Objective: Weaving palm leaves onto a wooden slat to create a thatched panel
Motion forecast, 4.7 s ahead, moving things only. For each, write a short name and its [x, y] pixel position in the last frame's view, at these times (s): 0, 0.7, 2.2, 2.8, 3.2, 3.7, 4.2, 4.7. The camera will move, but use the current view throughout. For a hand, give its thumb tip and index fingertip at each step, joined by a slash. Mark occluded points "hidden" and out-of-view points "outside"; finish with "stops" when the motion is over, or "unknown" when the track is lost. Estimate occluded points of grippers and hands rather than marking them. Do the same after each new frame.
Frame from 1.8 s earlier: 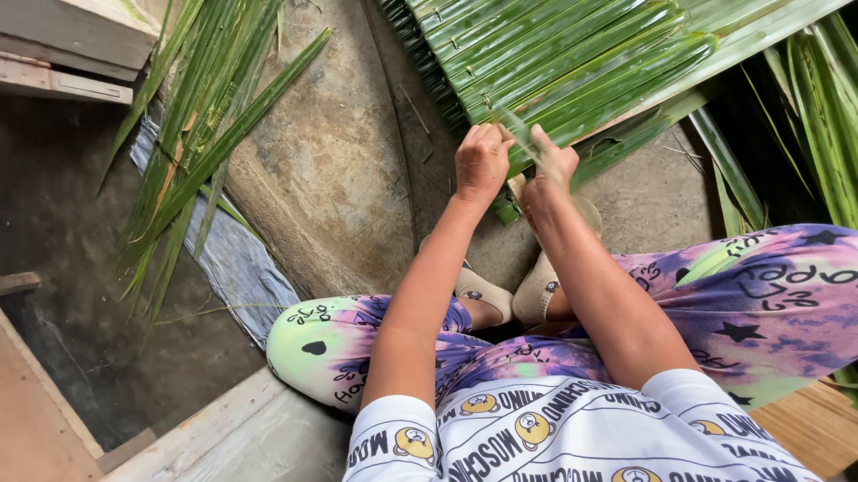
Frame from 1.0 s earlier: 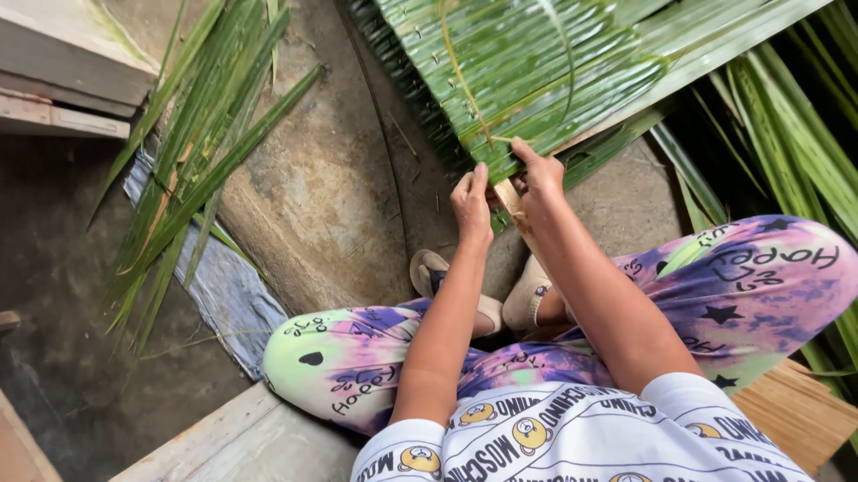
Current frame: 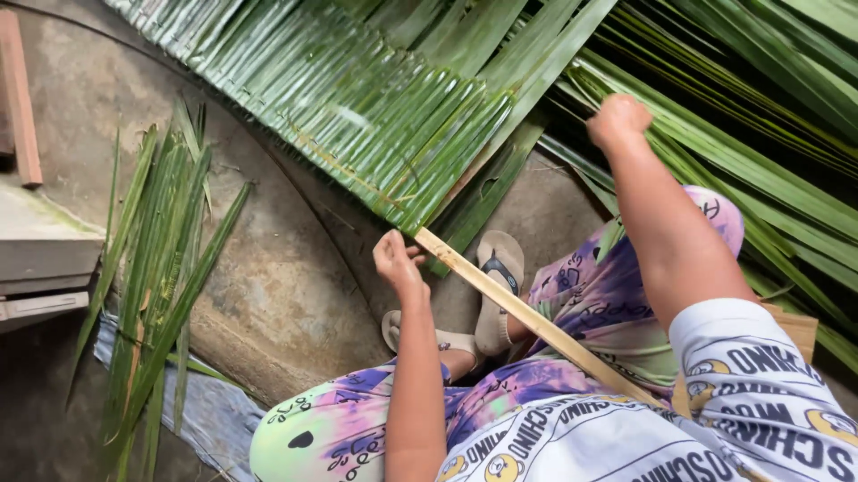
palm thatch panel on wooden slat: [362, 107] [362, 107] [382, 117] [385, 121] [381, 125] [384, 127] [388, 125] [377, 121]
long green palm leaf: [643, 134] [624, 93] [444, 230] [440, 233] [434, 233] [436, 229] [446, 217] [481, 184]
left hand: [394, 230]/[392, 233] [378, 273]/[379, 264] [428, 243]/[417, 238] [432, 237]/[415, 237] [429, 247]/[414, 252] [432, 243]/[411, 249] [433, 233]/[429, 233] [435, 226]/[426, 231]
right hand: [591, 120]/[617, 109] [635, 112]/[638, 106] [446, 213]/[456, 216] [443, 215]/[450, 219] [443, 213]/[450, 218] [444, 209]/[452, 212] [447, 208]/[454, 212] [449, 211]/[465, 227]

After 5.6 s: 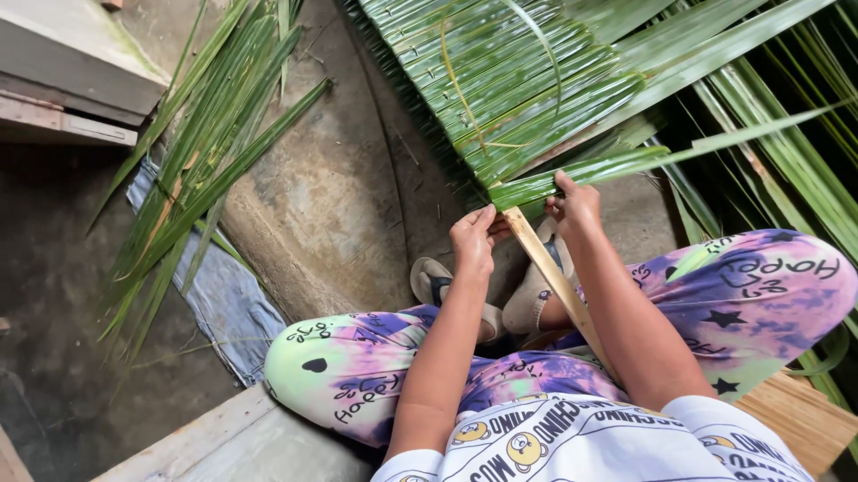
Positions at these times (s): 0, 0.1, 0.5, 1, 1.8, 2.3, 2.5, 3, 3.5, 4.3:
palm thatch panel on wooden slat: [503, 74] [503, 74] [503, 74] [502, 79] [509, 78] [498, 72] [491, 62] [510, 74] [521, 83] [529, 87]
thin stitching strip: [530, 24] [530, 24] [530, 24] [530, 24] [530, 24] [499, 54] [474, 57] [486, 45] [516, 46] [507, 62]
long green palm leaf: [590, 173] [588, 175] [578, 167] [578, 150] [575, 148] [586, 145] [582, 141] [598, 135] [585, 149] [582, 147]
left hand: [492, 204]/[495, 208] [489, 203]/[492, 207] [487, 201]/[489, 204] [482, 197]/[486, 199] [495, 185]/[491, 190] [546, 121]/[543, 128] [551, 118]/[542, 121] [584, 163]/[577, 159] [498, 150]/[492, 148] [492, 226]/[512, 231]
right hand: [558, 171]/[563, 185] [559, 174]/[563, 188] [555, 168]/[557, 179] [543, 162]/[548, 174] [520, 169]/[528, 185] [518, 178]/[523, 191] [520, 182]/[521, 192] [518, 174]/[523, 188] [526, 169]/[532, 182] [527, 168]/[538, 183]

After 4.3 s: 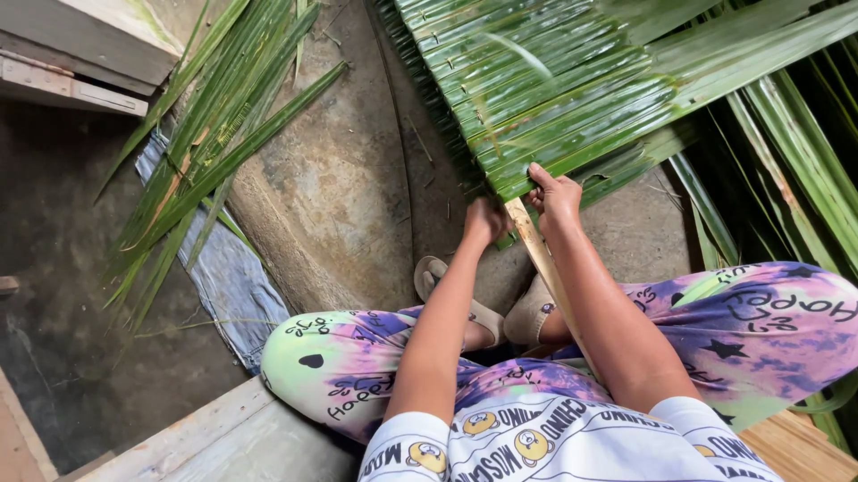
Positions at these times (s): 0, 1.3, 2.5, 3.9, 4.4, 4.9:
palm thatch panel on wooden slat: [543, 80] [540, 88] [535, 80] [523, 67] stops
thin stitching strip: [523, 54] [554, 105] [543, 108] [504, 77] [521, 92] [542, 126]
left hand: [493, 219]/[512, 226] [505, 190]/[512, 200] [521, 170]/[512, 169] [482, 64]/[476, 59] [498, 160]/[506, 156] [560, 222]/[550, 212]

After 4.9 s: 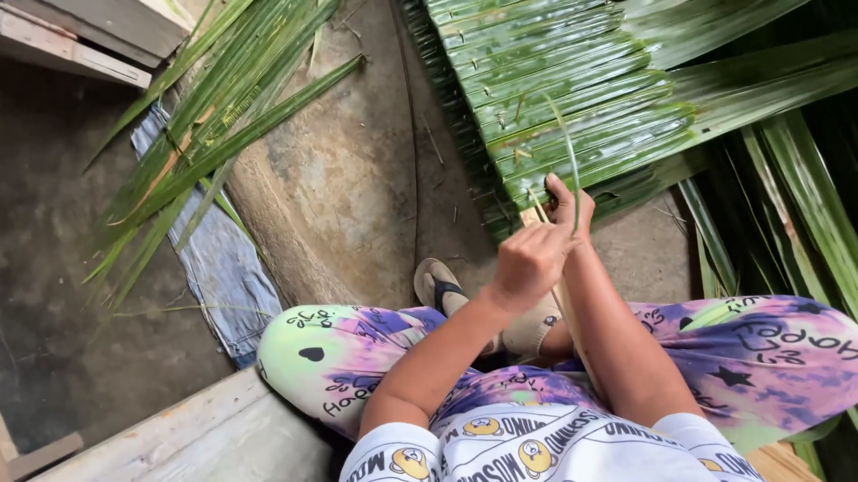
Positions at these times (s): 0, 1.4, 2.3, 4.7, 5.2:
palm thatch panel on wooden slat: [563, 87] [582, 49] [619, 59] stops
thin stitching strip: [568, 145] [631, 122] [732, 89] stops
long green palm leaf: [610, 166] [633, 172] [677, 192] [677, 192] hidden
long green palm leaf: hidden hidden [846, 303] hidden outside
left hand: [580, 240]/[570, 229] [599, 251]/[608, 269] [390, 250]/[383, 219] outside [857, 171]/outside
right hand: [551, 178]/[558, 197] [543, 186]/[548, 203] [794, 285]/[828, 268] outside outside

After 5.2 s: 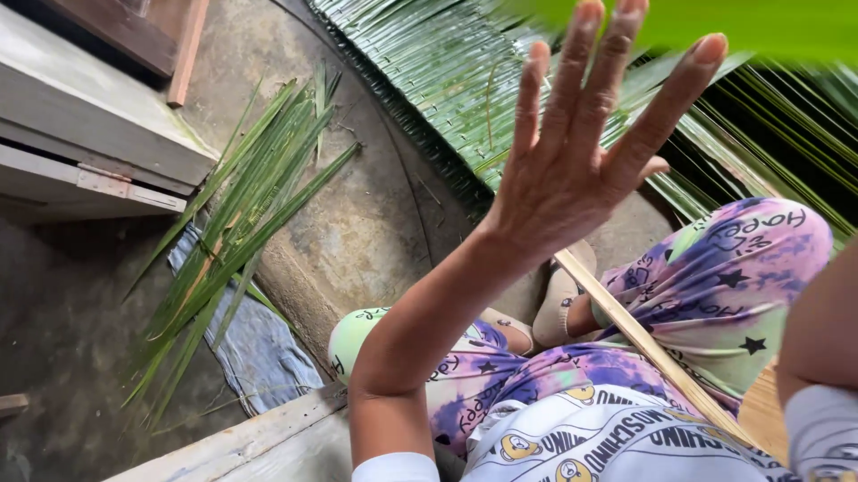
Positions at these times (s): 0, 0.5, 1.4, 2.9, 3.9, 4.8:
palm thatch panel on wooden slat: [449, 74] [449, 74] [472, 111] [472, 114] [474, 124] [463, 110]
long green palm leaf: [711, 24] [581, 185] [493, 242] [492, 235] [516, 221] [566, 187]
left hand: [666, 114]/[704, 71] [416, 257]/[425, 214] [490, 243]/[478, 232] [485, 243]/[467, 223] [497, 227]/[490, 232] [498, 222]/[487, 227]
right hand: outside [656, 147]/[642, 146] [512, 218]/[516, 225] [503, 219]/[511, 227] [505, 215]/[513, 225] [535, 169]/[555, 192]

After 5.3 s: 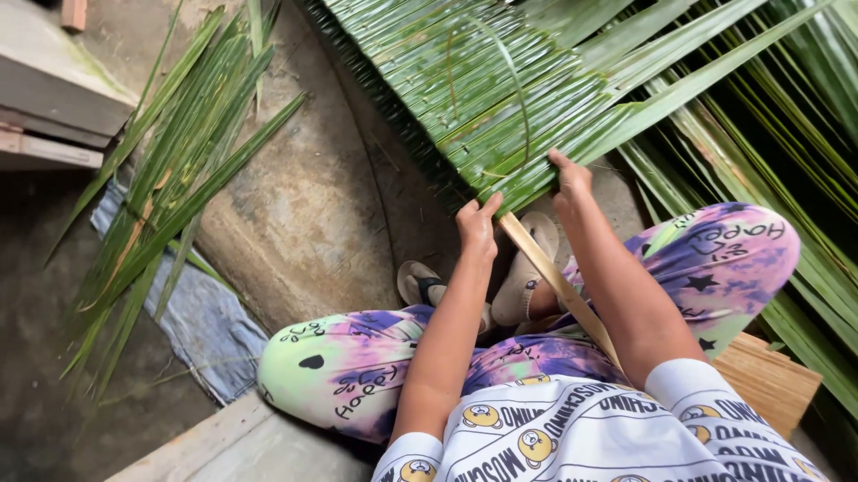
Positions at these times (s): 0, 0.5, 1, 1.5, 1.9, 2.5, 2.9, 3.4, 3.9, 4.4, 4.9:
palm thatch panel on wooden slat: [476, 87] [493, 88] [493, 88] [493, 88] [493, 88] [493, 88] [493, 88] [491, 82] stops
long green palm leaf: [570, 151] [590, 206] [589, 201] [578, 167] [573, 153] [571, 147] [567, 145] [574, 133] [563, 135] [562, 134] [555, 131]
left hand: [498, 191]/[492, 198] [480, 216]/[492, 225] [479, 206]/[489, 214] [475, 197]/[485, 206] [472, 190]/[482, 201] [464, 187]/[474, 195] [462, 183]/[469, 188] [467, 185]/[476, 190] [469, 184]/[478, 194] [478, 177]/[476, 182] [483, 170]/[477, 174]
right hand: [548, 146]/[560, 158] [584, 198]/[583, 208] [580, 194]/[575, 201] [570, 162]/[568, 171] [564, 149]/[566, 161] [557, 143]/[563, 157] [535, 140]/[548, 157] [557, 134]/[545, 156] [554, 135]/[544, 158] [554, 130]/[546, 147] [495, 154]/[509, 174]

